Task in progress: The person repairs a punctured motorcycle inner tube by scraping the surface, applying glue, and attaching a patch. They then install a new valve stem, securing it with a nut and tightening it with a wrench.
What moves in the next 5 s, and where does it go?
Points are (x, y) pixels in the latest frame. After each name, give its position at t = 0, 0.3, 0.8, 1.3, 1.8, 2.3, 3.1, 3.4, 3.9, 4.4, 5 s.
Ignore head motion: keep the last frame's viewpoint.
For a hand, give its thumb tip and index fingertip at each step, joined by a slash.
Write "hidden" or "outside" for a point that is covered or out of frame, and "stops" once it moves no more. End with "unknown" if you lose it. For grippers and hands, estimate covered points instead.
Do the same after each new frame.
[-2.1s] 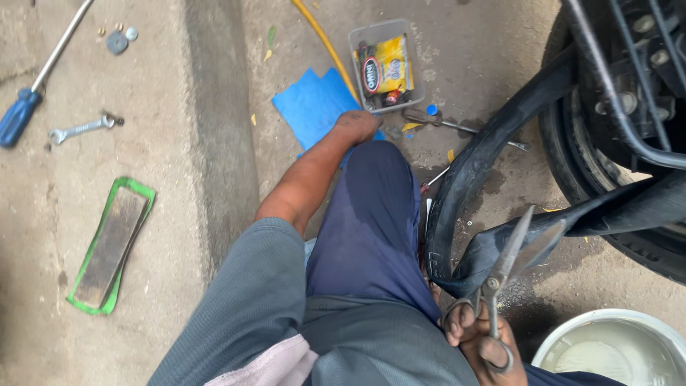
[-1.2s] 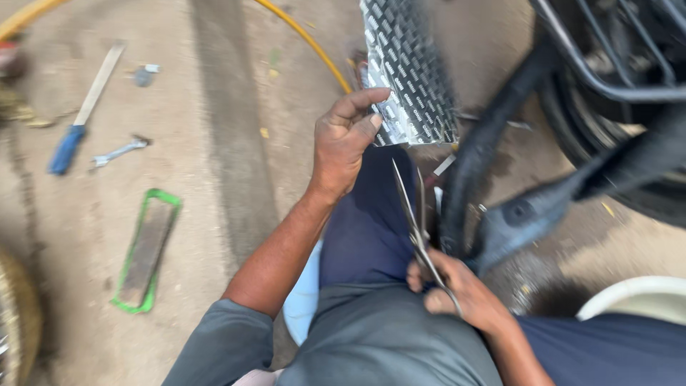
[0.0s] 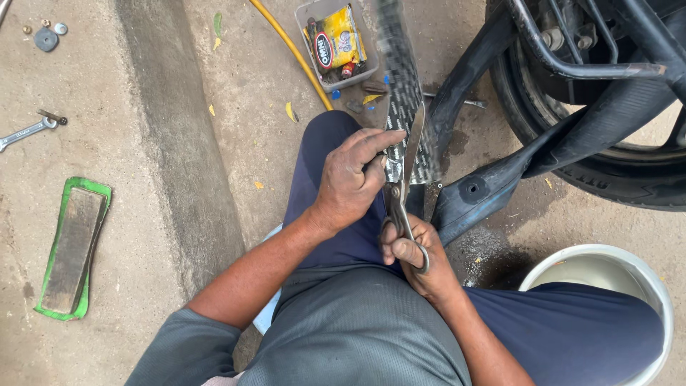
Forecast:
large metal scissors: (399, 193) (395, 225) (391, 250) (371, 213) (326, 183) (320, 175) (338, 152) (331, 143) (335, 145) (325, 93) (367, 118)
blue and black patch sheet: (407, 107) (391, 103) (396, 80) (393, 113) (341, 86) (344, 68) (378, 60) (376, 78) (403, 102) (366, 78) (312, 80)
small black printed patch: hidden hidden hidden hidden hidden hidden hidden hidden hidden (284, 73) (341, 68)
left hand: (377, 161)/(399, 132) (349, 137)/(390, 108) (329, 98)/(377, 82) (311, 109)/(354, 97) (265, 73)/(287, 57) (273, 53)/(285, 42) (300, 90)/(307, 49) (296, 72)/(296, 41) (315, 111)/(315, 101) (292, 67)/(299, 65) (352, 79)/(354, 79)
right hand: (399, 248)/(385, 240) (445, 283)/(398, 277) (458, 309)/(396, 290) (428, 257)/(386, 255) (381, 215)/(337, 227) (368, 219)/(330, 222) (391, 204)/(337, 204) (331, 209)/(339, 202) (336, 215)/(341, 195) (321, 157)/(326, 150) (358, 188)/(362, 169)

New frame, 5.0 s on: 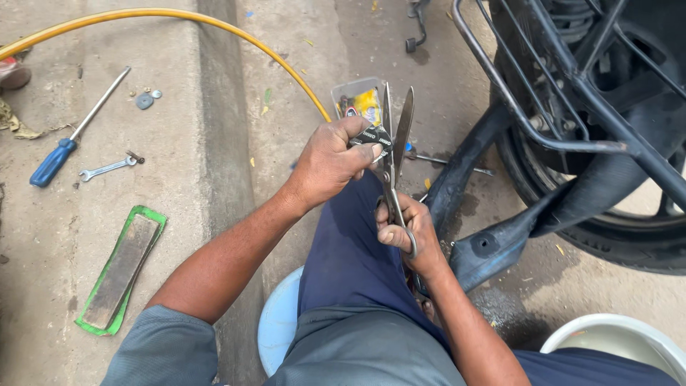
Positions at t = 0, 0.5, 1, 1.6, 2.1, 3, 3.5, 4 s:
large metal scissors: (389, 179) (395, 194) (416, 190) (407, 194) (410, 202) (484, 287) (509, 275) (509, 261)
blue and black patch sheet: (340, 148) (301, 147) stops
small black printed patch: (372, 139) (386, 146) (385, 137) (395, 153) (392, 156) (452, 292) (451, 290) (452, 272)
left hand: (380, 148)/(381, 147) (388, 155)/(378, 158) (384, 141)/(382, 150) (394, 161)/(394, 159) (389, 165)/(382, 162) (440, 285)/(439, 284) (440, 293)/(439, 289) (451, 275)/(443, 268)
right hand: (378, 237)/(382, 222) (387, 261)/(386, 234) (395, 246)/(402, 239) (410, 261)/(402, 242) (405, 271)/(404, 238) (438, 300)/(454, 283) (471, 295)/(467, 287) (461, 271)/(472, 261)

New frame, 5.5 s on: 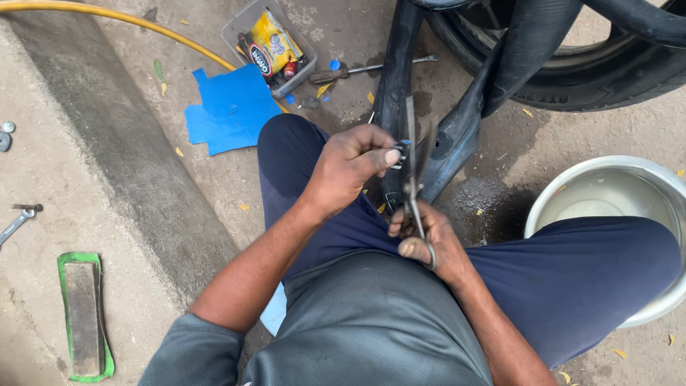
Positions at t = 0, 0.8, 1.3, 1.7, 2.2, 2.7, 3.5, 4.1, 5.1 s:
large metal scissors: (413, 188) (416, 172) (423, 166) (421, 167) (423, 167) (425, 167) (432, 172) (435, 171) (373, 161)
small black printed patch: (397, 154) (408, 142) (416, 139) (413, 139) (417, 133) (425, 127) (433, 137) (418, 127) (309, 125)
left hand: (394, 153)/(392, 151) (408, 137)/(405, 134) (419, 124)/(413, 130) (415, 124)/(411, 130) (421, 125)/(415, 130) (421, 129)/(416, 130) (427, 132)/(417, 134) (411, 129)/(415, 115) (297, 118)/(308, 108)
right hand: (398, 248)/(397, 219) (385, 220)/(408, 205) (398, 209)/(414, 205) (396, 209)/(413, 209) (398, 208)/(411, 208) (409, 211)/(412, 211) (413, 217)/(417, 212) (410, 213)/(416, 202) (362, 160)/(365, 171)

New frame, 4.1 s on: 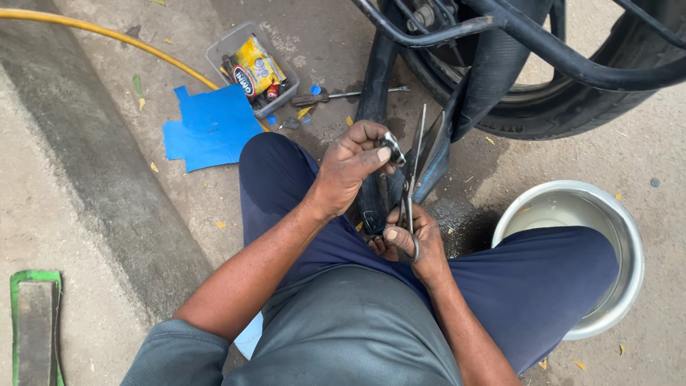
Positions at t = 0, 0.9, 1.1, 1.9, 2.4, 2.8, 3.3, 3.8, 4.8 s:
large metal scissors: (408, 191) (349, 181) (328, 147) stops
small black printed patch: (392, 149) (288, 144) (242, 104) hidden hidden hidden hidden hidden hidden
red and yellow glue tube: hidden hidden hidden (243, 48) (424, 207) (473, 211) (463, 217) (465, 220) (458, 222)
black rubber inner tube: (433, 159) (433, 159) (433, 159) (433, 159) (433, 159) (408, 168) (412, 204) stops
left hand: (386, 151)/(390, 139) (277, 137)/(288, 129) (250, 88)/(252, 90) (273, 79)/(252, 75) (391, 209)/(389, 198) (387, 157)/(392, 153) (407, 226)/(408, 188) (394, 208)/(396, 203) (382, 198)/(389, 198)
right hand: (385, 231)/(390, 221) (339, 181)/(341, 191) (318, 156)/(317, 159) (414, 227)/(412, 220) (422, 190)/(411, 190) (494, 195)/(477, 195) (480, 217)/(460, 201) (493, 222)/(466, 208) (496, 225)/(466, 209)

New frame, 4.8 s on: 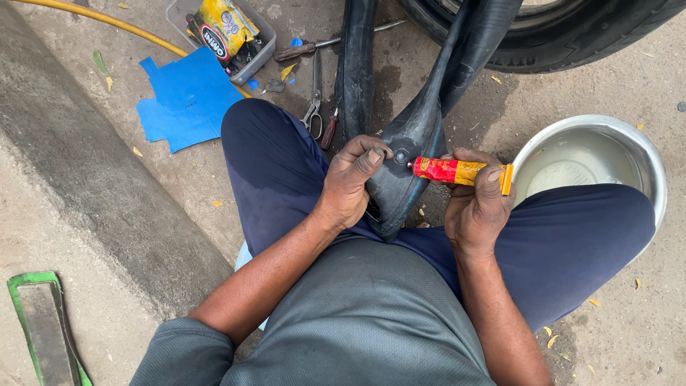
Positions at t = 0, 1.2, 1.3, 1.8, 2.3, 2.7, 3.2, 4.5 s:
red and yellow glue tube: (460, 173) (455, 176) (451, 175) (502, 197) (412, 222) (419, 205) (418, 201) (410, 220)
left hand: (374, 155)/(383, 155) (392, 163)/(396, 157) (393, 165)/(397, 160) (383, 176)/(396, 154) (380, 178)/(397, 146) (383, 178)/(400, 142) (382, 187)/(399, 145) (370, 186)/(394, 151)
right hand: (502, 171)/(468, 156) (476, 186)/(461, 159) (470, 182)/(454, 161) (477, 194)/(476, 172) (408, 222)/(406, 178) (405, 222)/(402, 166) (405, 221)/(400, 162) (398, 228)/(393, 180)

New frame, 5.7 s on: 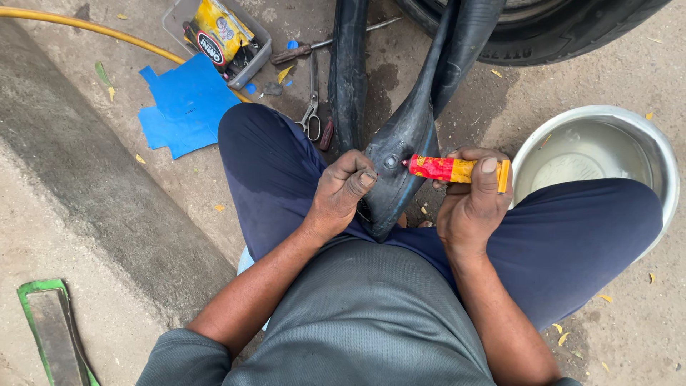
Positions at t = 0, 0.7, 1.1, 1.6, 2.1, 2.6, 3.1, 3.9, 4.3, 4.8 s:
small black printed patch: hidden hidden hidden hidden hidden hidden hidden (322, 143) (333, 155) hidden
red and yellow glue tube: (457, 170) (445, 182) (445, 161) (492, 163) (424, 228) (424, 227) (427, 216) (481, 172) (428, 150) (233, 40)
black rubber inner tube: (391, 162) (396, 155) (405, 138) (398, 150) (391, 161) (391, 159) (390, 154) (391, 116) stops
left hand: (372, 175)/(369, 181) (390, 185)/(383, 173) (393, 169)/(390, 165) (393, 181)/(380, 143) (380, 177)/(392, 144) (377, 184)/(394, 147) (373, 184)/(392, 139) (312, 119)/(332, 108) (328, 138)/(357, 109) (231, 42)/(219, 33)
right hand: (495, 166)/(473, 159) (479, 181)/(461, 169) (471, 148)/(452, 149) (539, 153)/(512, 152) (411, 226)/(433, 222) (409, 223)/(429, 219) (408, 221)/(413, 210) (519, 135)/(500, 147) (472, 129)/(449, 138) (424, 141)/(405, 144)

